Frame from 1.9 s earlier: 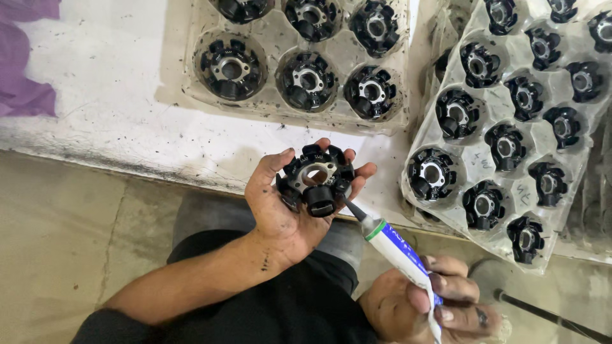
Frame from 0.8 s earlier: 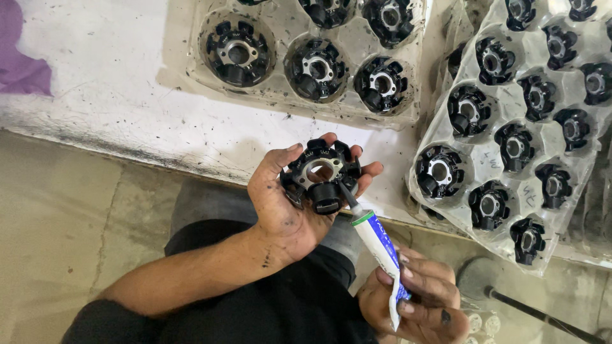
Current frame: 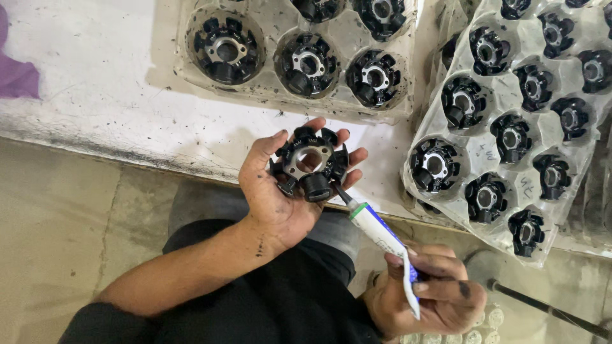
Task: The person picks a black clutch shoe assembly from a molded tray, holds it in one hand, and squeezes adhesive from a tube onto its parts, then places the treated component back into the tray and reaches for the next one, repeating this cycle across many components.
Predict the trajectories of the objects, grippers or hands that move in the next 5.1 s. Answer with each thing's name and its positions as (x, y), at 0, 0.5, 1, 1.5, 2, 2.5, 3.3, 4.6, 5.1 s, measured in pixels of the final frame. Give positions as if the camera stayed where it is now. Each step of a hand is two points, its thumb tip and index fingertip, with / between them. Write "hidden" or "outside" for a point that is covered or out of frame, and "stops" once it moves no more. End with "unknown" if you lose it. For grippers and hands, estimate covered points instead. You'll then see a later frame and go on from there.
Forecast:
white and blue adhesive tube: (381, 235) (386, 222) (399, 220) (371, 241) (377, 248) (357, 247) (357, 252) outside outside
black clutch shoe assembly: (309, 161) (289, 160) (314, 185) (266, 182) (294, 190) (280, 191) (276, 189) outside outside
left hand: (280, 133)/(322, 122) (259, 143)/(287, 115) (295, 169)/(316, 148) (262, 189)/(282, 148) (303, 207)/(311, 158) (289, 208)/(300, 165) (261, 185)/(285, 153) outside outside
right hand: (396, 248)/(445, 280) (442, 225)/(429, 212) (440, 209)/(442, 215) (401, 260)/(433, 276) (400, 266)/(469, 286) (384, 265)/(409, 290) (380, 272)/(418, 303) outside outside

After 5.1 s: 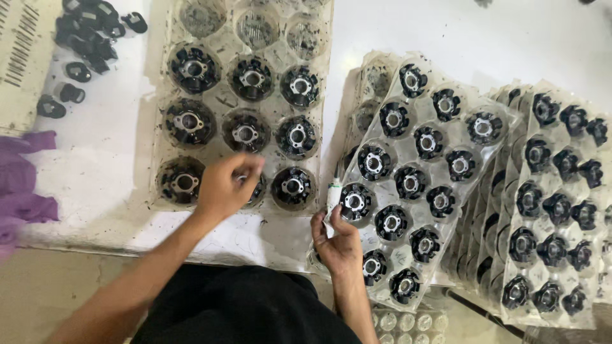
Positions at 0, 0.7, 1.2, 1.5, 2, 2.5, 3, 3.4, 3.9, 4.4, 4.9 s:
white and blue adhesive tube: (334, 201) (333, 47) (312, 21) (324, 36) (424, 73) (474, 155) (383, 203) (306, 244) (207, 280) (201, 270) (200, 267)
black clutch shoe assembly: (300, 86) (300, 86) (297, 93) (294, 102) (355, 136) (410, 203) (421, 193) (373, 215) stops
clear molded tray of assemblies: (249, 84) (256, 87) (255, 88) (256, 89) (321, 102) (384, 167) (396, 161) (361, 177) stops
left hand: (258, 172)/(260, 164) (239, 206)/(232, 208) (234, 202)/(224, 204) (209, 204)/(195, 197) (233, 220)/(221, 215) (309, 262)/(300, 259) (273, 265)/(280, 254) (219, 274)/(222, 261) (214, 289)/(210, 269) (206, 283)/(206, 263) (200, 287)/(202, 262)
right hand: (337, 210)/(329, 208) (317, 59)/(325, 51) (319, 27)/(315, 15) (341, 32)/(336, 27) (449, 85)/(441, 77) (486, 166)/(485, 161) (442, 170)/(444, 174) (295, 257)/(299, 238) (213, 286)/(216, 269) (210, 280)/(213, 276) (215, 270)/(215, 270)

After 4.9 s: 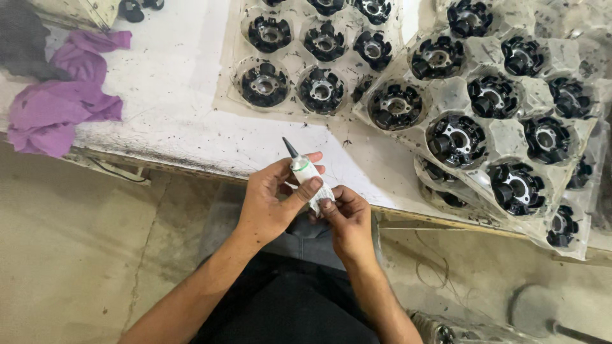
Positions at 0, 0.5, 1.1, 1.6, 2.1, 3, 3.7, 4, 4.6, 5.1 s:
white and blue adhesive tube: (309, 178) (368, 154) (368, 174) (368, 183) (345, 227) (349, 237) (365, 245) (362, 258) (369, 261) (365, 256)
black clutch shoe assembly: (264, 84) (268, 85) (250, 105) (214, 128) (271, 164) (284, 179) (277, 180) (288, 190) (303, 194) (302, 188)
left hand: (322, 187)/(319, 156) (289, 100)/(266, 85) (252, 108)/(238, 111) (181, 142)/(208, 94) (229, 144)/(273, 126) (246, 155)/(288, 143) (266, 191)/(285, 153) (280, 203)/(298, 163) (294, 202)/(312, 169) (285, 189)/(307, 163)
right hand: (323, 198)/(321, 201) (385, 181)/(380, 177) (387, 185)/(386, 187) (370, 204)/(388, 205) (354, 233)/(375, 249) (363, 243)/(382, 258) (383, 270)/(403, 265) (382, 283)/(410, 294) (383, 280)/(409, 303) (384, 271)/(404, 294)

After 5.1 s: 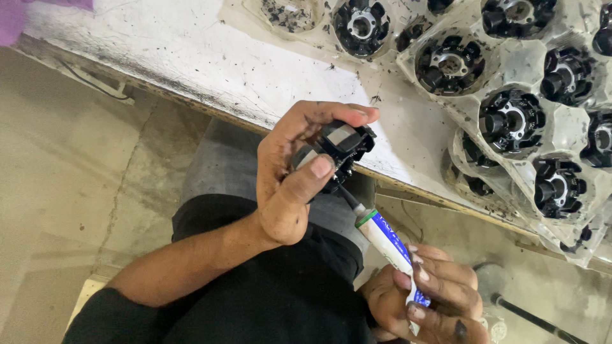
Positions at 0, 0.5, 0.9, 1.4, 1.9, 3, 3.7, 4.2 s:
white and blue adhesive tube: (386, 243) (441, 209) (411, 189) (419, 191) (402, 198) (372, 220) (391, 217) (380, 246)
black clutch shoe assembly: (334, 155) (298, 69) outside stops
black clutch shoe assembly: outside outside outside outside (331, 44) (315, 132) (320, 123) (327, 160)
left hand: (322, 158)/(348, 126) (263, 34)/(293, 20) outside outside (272, 47)/(328, 8) (288, 99)/(327, 99) (291, 100)/(320, 74) (336, 177)/(348, 124)
right hand: (407, 265)/(423, 291) (472, 237)/(483, 231) (422, 207)/(441, 220) (427, 209)/(449, 227) (415, 212)/(452, 240) (372, 239)/(414, 266) (410, 245)/(431, 264) (391, 264)/(410, 298)

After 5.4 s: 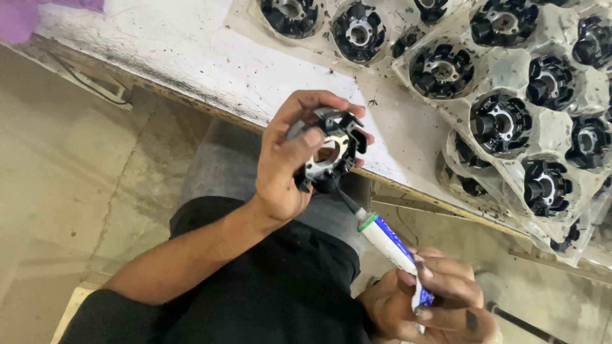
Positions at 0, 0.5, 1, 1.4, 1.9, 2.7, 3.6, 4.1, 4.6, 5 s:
white and blue adhesive tube: (388, 245) (423, 229) (388, 210) (400, 206) (412, 209) (382, 222) (416, 219) (434, 240) (419, 212) (400, 229)
black clutch shoe assembly: (327, 151) (322, 25) outside stops
black clutch shoe assembly: outside outside outside outside (363, 42) (343, 134) (345, 130) (355, 138) (347, 132) (339, 131)
right hand: (414, 254)/(439, 280) (448, 252)/(457, 271) (396, 222)/(424, 236) (407, 222)/(432, 242) (423, 220)/(441, 252) (376, 243)/(425, 269) (422, 232)/(455, 260) (479, 255)/(486, 245) (461, 227)/(458, 207) (429, 243)/(440, 259)

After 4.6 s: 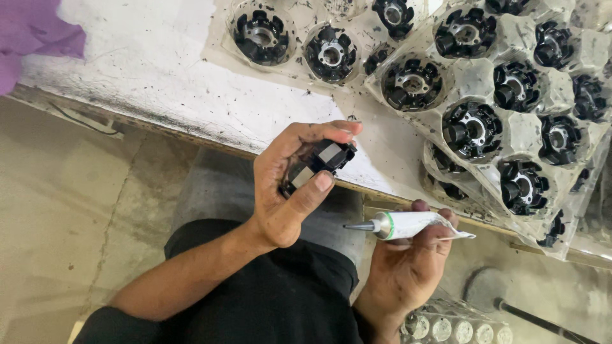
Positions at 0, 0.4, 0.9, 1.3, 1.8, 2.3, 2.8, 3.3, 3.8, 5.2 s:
white and blue adhesive tube: (407, 225) (389, 243) (377, 253) (379, 254) (375, 251) (399, 254) (407, 236) (403, 229) (391, 230) (361, 187)
black clutch shoe assembly: (318, 166) (313, 167) (316, 172) (315, 170) (314, 168) (315, 138) outside outside stops
black clutch shoe assembly: (330, 54) (330, 54) (330, 54) (330, 54) (330, 54) (330, 54) (330, 54) (330, 54) (337, 58) (278, 153)
left hand: (327, 175)/(338, 143) (319, 175)/(333, 146) (324, 179)/(339, 152) (322, 176)/(338, 149) (314, 169)/(331, 145) (289, 105)/(323, 95) outside (360, 29)/(344, 29) (351, 82)/(324, 57) (258, 145)/(282, 116)
right hand: (448, 237)/(444, 216) (418, 255)/(431, 270) (397, 270)/(417, 290) (399, 262)/(419, 286) (396, 268)/(411, 290) (431, 273)/(448, 294) (434, 249)/(447, 249) (428, 241)/(440, 249) (420, 234)/(430, 232) (395, 181)/(395, 171)

